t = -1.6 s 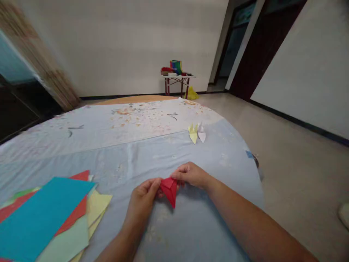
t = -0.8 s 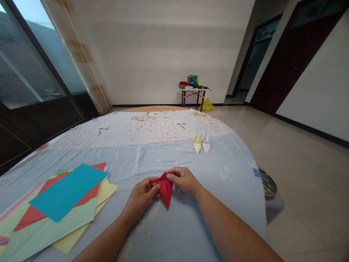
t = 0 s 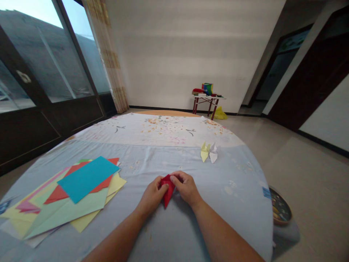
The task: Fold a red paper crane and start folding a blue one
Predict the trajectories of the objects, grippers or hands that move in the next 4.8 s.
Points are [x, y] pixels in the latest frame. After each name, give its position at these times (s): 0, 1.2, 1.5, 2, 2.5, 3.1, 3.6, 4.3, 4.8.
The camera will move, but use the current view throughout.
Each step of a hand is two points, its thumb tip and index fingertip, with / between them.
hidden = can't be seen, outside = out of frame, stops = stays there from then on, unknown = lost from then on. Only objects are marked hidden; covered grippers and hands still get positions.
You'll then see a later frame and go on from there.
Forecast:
red origami paper: [167, 189] [166, 180] [165, 181] [160, 176] [162, 174] [161, 179] [163, 179] [168, 177] [167, 181]
left hand: [168, 185]/[169, 185] [161, 172]/[165, 176] [163, 171]/[164, 178] [158, 167]/[160, 173] [160, 168]/[161, 173] [161, 170]/[160, 176] [163, 171]/[167, 169] [165, 171]/[171, 172] [166, 176]/[170, 170]
right hand: [172, 177]/[169, 177] [176, 179]/[172, 172] [176, 186]/[167, 179] [165, 181]/[163, 177] [167, 177]/[166, 174] [168, 182]/[166, 181] [170, 184]/[169, 184] [175, 172]/[175, 174] [173, 177]/[173, 170]

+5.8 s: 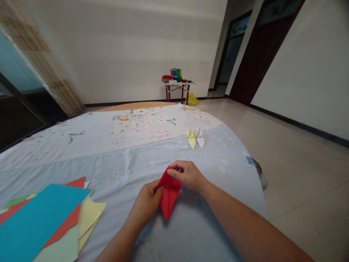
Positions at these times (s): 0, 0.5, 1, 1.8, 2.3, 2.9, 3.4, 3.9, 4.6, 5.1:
red origami paper: [168, 192] [165, 187] [165, 186] [166, 187] [167, 185] [168, 185] [162, 182] [162, 182] [163, 190] [164, 194]
left hand: [167, 188]/[176, 187] [162, 180]/[165, 175] [163, 183]/[163, 175] [165, 184]/[164, 175] [166, 180]/[168, 176] [166, 179]/[169, 175] [162, 176]/[166, 179] [161, 175]/[165, 175] [169, 182]/[168, 179] [172, 189]/[170, 184]
right hand: [169, 172]/[167, 172] [169, 179]/[166, 172] [171, 177]/[167, 179] [171, 175]/[169, 177] [171, 179]/[168, 176] [171, 175]/[174, 177] [169, 170]/[168, 171] [170, 168]/[166, 173] [165, 178]/[163, 176] [167, 179]/[164, 177]

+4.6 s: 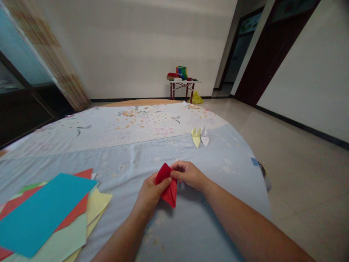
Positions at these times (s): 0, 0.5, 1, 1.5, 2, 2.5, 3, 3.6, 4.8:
red origami paper: [167, 186] [168, 189] [167, 190] [170, 191] [170, 192] [171, 194] [171, 194] [172, 196] [169, 175]
left hand: [174, 178]/[173, 175] [176, 185]/[174, 180] [169, 184]/[171, 176] [174, 184]/[175, 180] [179, 189]/[176, 186] [180, 190]/[176, 188] [181, 192]/[176, 189] [181, 193]/[176, 191] [165, 170]/[173, 170]
right hand: [169, 174]/[168, 172] [171, 175]/[169, 172] [170, 178]/[168, 170] [173, 173]/[167, 169] [171, 173]/[171, 171] [173, 171]/[173, 172] stops

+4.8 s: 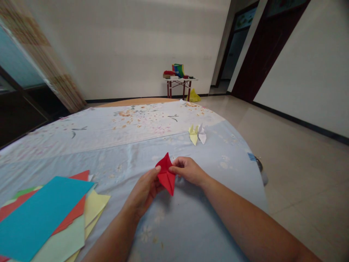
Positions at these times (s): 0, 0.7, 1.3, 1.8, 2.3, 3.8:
red origami paper: [167, 174] [168, 173] [168, 179] [166, 179] [167, 180] [174, 188]
left hand: [162, 168]/[170, 168] [165, 171]/[166, 170] [167, 175]/[165, 182] [167, 172]/[166, 178] [168, 173]/[168, 178] [175, 193]/[172, 186]
right hand: [169, 169]/[173, 170] [170, 166]/[173, 167] [169, 173]/[173, 173] [167, 172]/[173, 171] [166, 174]/[166, 174] [168, 177]/[169, 171]

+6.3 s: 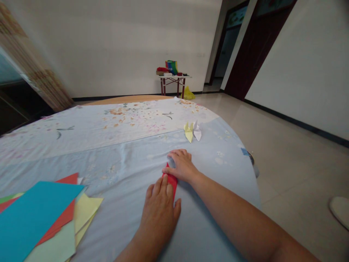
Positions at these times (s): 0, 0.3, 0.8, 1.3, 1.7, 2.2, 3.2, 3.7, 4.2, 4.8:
left hand: [177, 199]/[173, 185] [177, 198]/[173, 186] [177, 198]/[173, 184] [175, 194]/[174, 188] [167, 202]/[170, 186] [171, 218]/[173, 193] [175, 235]/[174, 207] [178, 207]/[178, 188] [167, 193]/[170, 181] [167, 193]/[169, 180]
right hand: [164, 169]/[167, 157] [164, 166]/[169, 156] [166, 165]/[170, 156] [166, 165]/[171, 158] [167, 173]/[170, 161] [166, 179]/[169, 162] [167, 179]/[169, 162] [168, 178]/[170, 163] [171, 175]/[167, 171] [170, 175]/[167, 172]

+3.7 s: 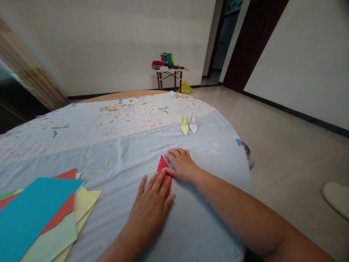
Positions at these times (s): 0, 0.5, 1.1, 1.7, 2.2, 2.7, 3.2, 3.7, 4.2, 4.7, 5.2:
left hand: [173, 195]/[173, 179] [163, 184]/[166, 173] [163, 184]/[165, 172] [163, 183]/[166, 169] [164, 183]/[166, 170] [164, 183]/[166, 170] [164, 182]/[166, 168] [166, 196]/[169, 178] [173, 204]/[173, 183] [180, 216]/[173, 191] [176, 218]/[173, 192]
right hand: [163, 170]/[165, 156] [166, 167]/[162, 163] [166, 167]/[163, 165] [166, 165]/[163, 162] [164, 166]/[161, 163] [164, 167]/[160, 163] [164, 162]/[161, 156] [165, 168]/[160, 163] [165, 168]/[160, 163] [164, 168]/[160, 163] [167, 183]/[164, 154]

